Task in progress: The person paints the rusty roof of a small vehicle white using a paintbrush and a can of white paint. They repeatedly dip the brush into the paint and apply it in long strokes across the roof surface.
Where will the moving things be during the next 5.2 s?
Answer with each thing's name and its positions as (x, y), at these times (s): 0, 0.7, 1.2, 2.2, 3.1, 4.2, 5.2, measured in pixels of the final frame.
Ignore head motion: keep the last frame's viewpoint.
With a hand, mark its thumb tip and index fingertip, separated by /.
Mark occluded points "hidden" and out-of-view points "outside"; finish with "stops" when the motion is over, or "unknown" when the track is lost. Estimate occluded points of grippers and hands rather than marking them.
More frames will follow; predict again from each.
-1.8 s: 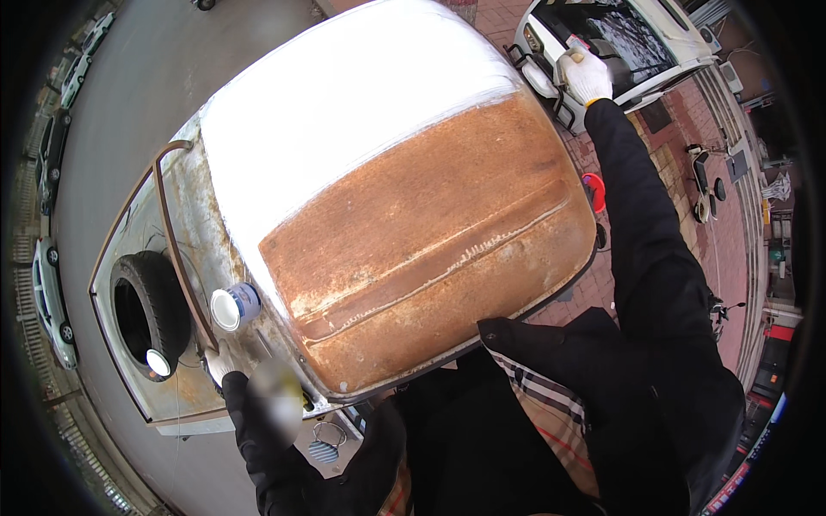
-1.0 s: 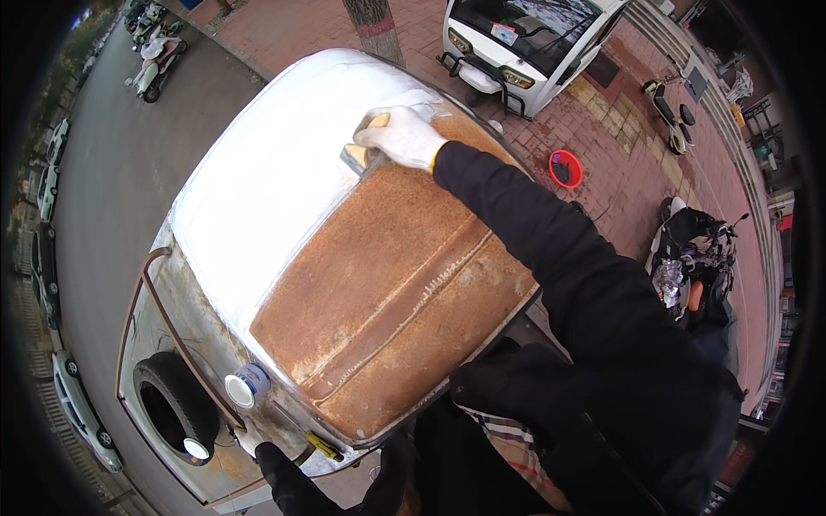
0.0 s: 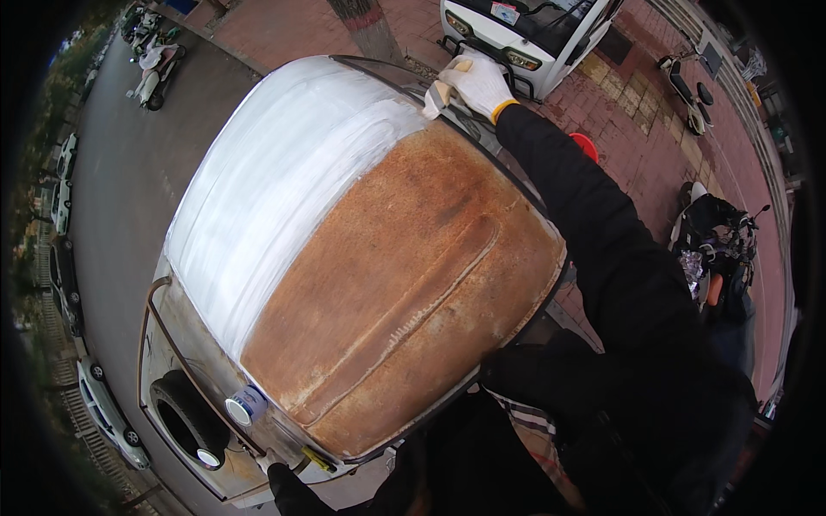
wooden-handled paintbrush: (439, 94) (421, 80) (411, 102) (439, 82) (348, 188) (229, 416) (242, 391)
left hand: (268, 447)/(256, 450) (268, 449)/(256, 452) (268, 449)/(259, 454) (271, 452)/(257, 455) (259, 432)/(258, 438) (264, 427)/(270, 432) (264, 427)/(269, 432)
right hand: (441, 72)/(447, 78) (419, 62)/(423, 66) (423, 82)/(420, 87) (455, 56)/(457, 69) (336, 190)/(353, 184) (229, 419)/(228, 405) (233, 383)/(239, 379)

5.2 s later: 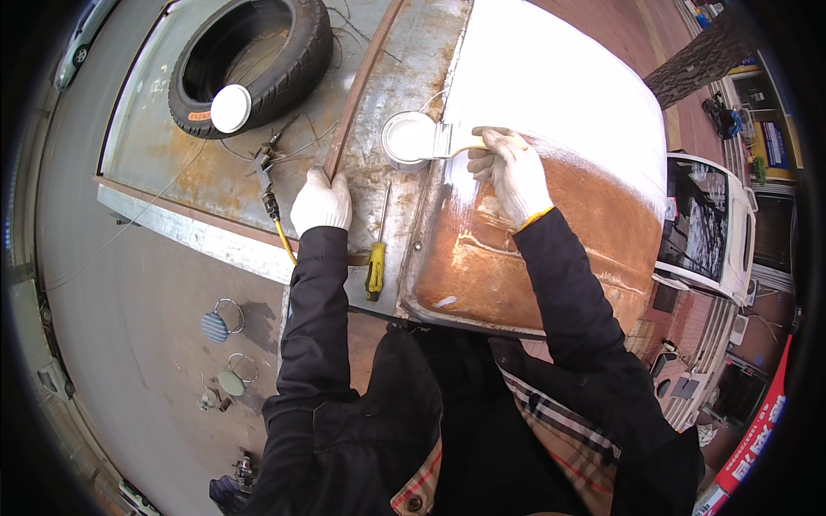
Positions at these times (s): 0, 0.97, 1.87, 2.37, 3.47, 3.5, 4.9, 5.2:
wooden-handled paintbrush: (458, 139) (660, 218) (667, 217) (513, 134) (635, 189) (630, 187) (571, 137) (511, 116)
left hand: (340, 174)/(324, 182) (316, 171)/(297, 181) (300, 169)/(282, 171) (315, 170)/(294, 182) (293, 162)/(273, 161) (293, 160)/(272, 158) (314, 172)/(296, 184) (327, 175)/(314, 186)
right hand: (488, 130)/(474, 131) (657, 213)/(655, 214) (666, 215)/(664, 218) (517, 135)/(514, 140) (642, 193)/(637, 194) (631, 188)/(625, 190) (565, 131)/(562, 136) (529, 119)/(518, 121)

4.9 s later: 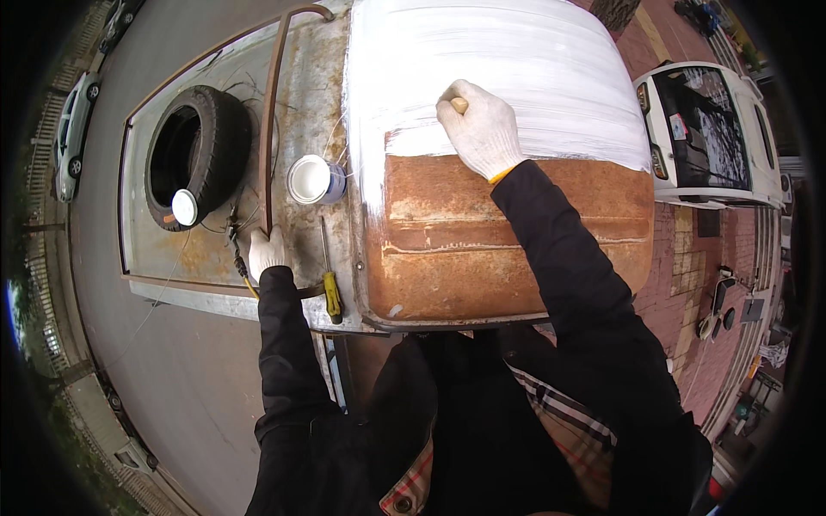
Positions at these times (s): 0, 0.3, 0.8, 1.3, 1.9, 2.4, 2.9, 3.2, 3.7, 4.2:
wooden-handled paintbrush: (458, 106) (386, 117) (479, 122) (575, 138) (515, 148) (649, 172) (364, 159) (478, 162) (647, 185) (352, 184)
right hand: (445, 104)/(450, 109) (400, 113)/(399, 117) (500, 117)/(497, 115) (588, 127)/(585, 127) (531, 146)/(527, 144) (643, 165)/(643, 167) (351, 159)/(361, 159) (486, 165)/(482, 157) (637, 179)/(636, 179) (345, 185)/(358, 193)

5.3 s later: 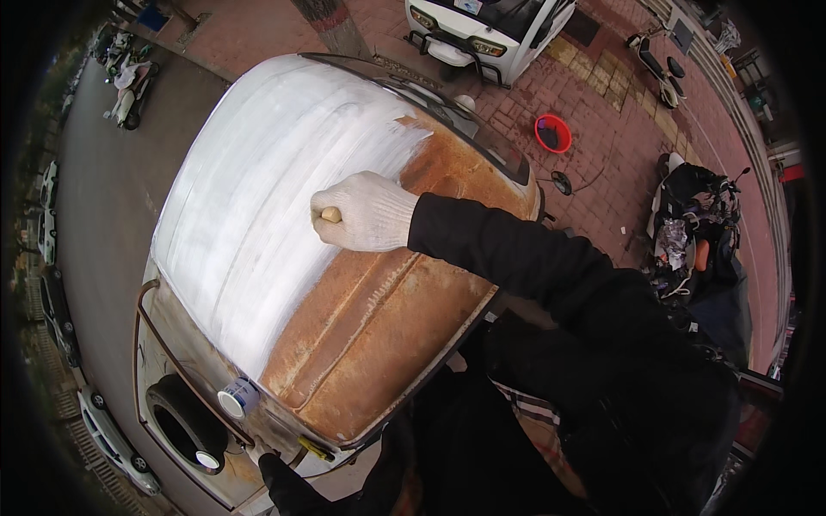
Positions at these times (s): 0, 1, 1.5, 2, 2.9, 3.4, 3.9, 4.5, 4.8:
wooden-handled paintbrush: (330, 214) (440, 93) (401, 88) (419, 94) (361, 140) (404, 144) (373, 171) (325, 209) (452, 93)
left hand: (253, 432)/(248, 433) (263, 448)/(254, 456) (267, 451)/(256, 455) (264, 451)/(258, 459) (265, 444)/(260, 447) (263, 442)/(258, 445) (262, 442)/(257, 447) (266, 435)/(260, 441) (268, 436)/(264, 444)
right hand: (327, 223)/(334, 220) (450, 69)/(445, 77) (422, 70)/(415, 77) (420, 89)/(422, 89) (359, 136)/(368, 134) (417, 125)/(412, 131) (371, 168)/(382, 168) (327, 201)/(330, 202) (456, 69)/(455, 71)

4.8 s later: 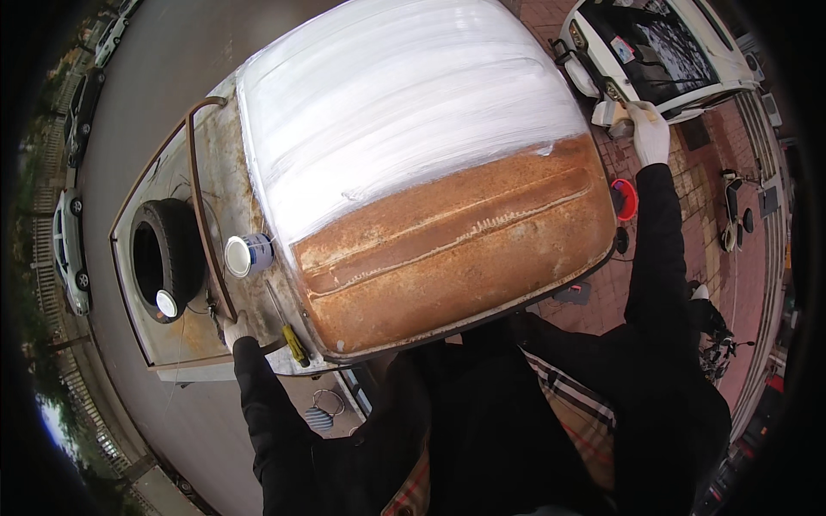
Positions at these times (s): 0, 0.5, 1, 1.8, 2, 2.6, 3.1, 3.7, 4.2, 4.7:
wooden-handled paintbrush: (614, 114) (327, 187) (256, 219) (519, 115) (575, 96) (402, 123) (609, 90) (423, 96) (402, 109) (409, 91)
left hand: (241, 310)/(229, 316) (242, 285)/(243, 297) (243, 285)/(245, 296) (241, 286)/(242, 299) (240, 287)/(242, 299) (240, 289)/(239, 300) (232, 291)/(232, 301) (237, 294)/(231, 300) (236, 295)/(229, 300) (229, 295)/(221, 298)
right hand: (630, 100)/(626, 101) (334, 177)/(340, 173) (249, 218)/(258, 214) (528, 99)/(528, 104) (584, 81)/(581, 83) (404, 117)/(409, 118) (618, 81)/(615, 83) (433, 88)/(432, 89) (405, 106)/(407, 104) (419, 90)/(416, 88)

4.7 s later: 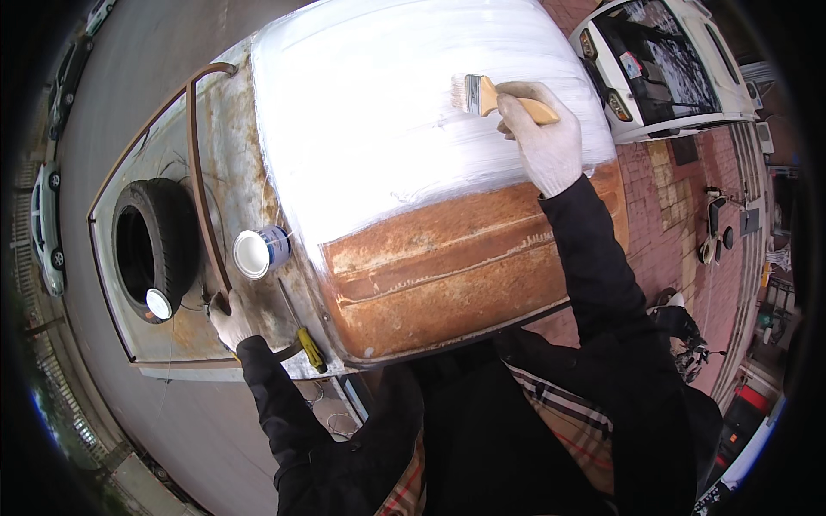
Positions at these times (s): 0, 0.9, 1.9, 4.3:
wooden-handled paintbrush: (489, 97) (585, 144) (592, 141) (452, 106)
left hand: (230, 292)/(218, 294) (415, 118)/(419, 109) (186, 324)/(175, 320) (240, 285)/(230, 290)
right hand: (503, 99)/(496, 94) (607, 161)/(600, 147) (618, 152)/(612, 140) (474, 93)/(467, 98)

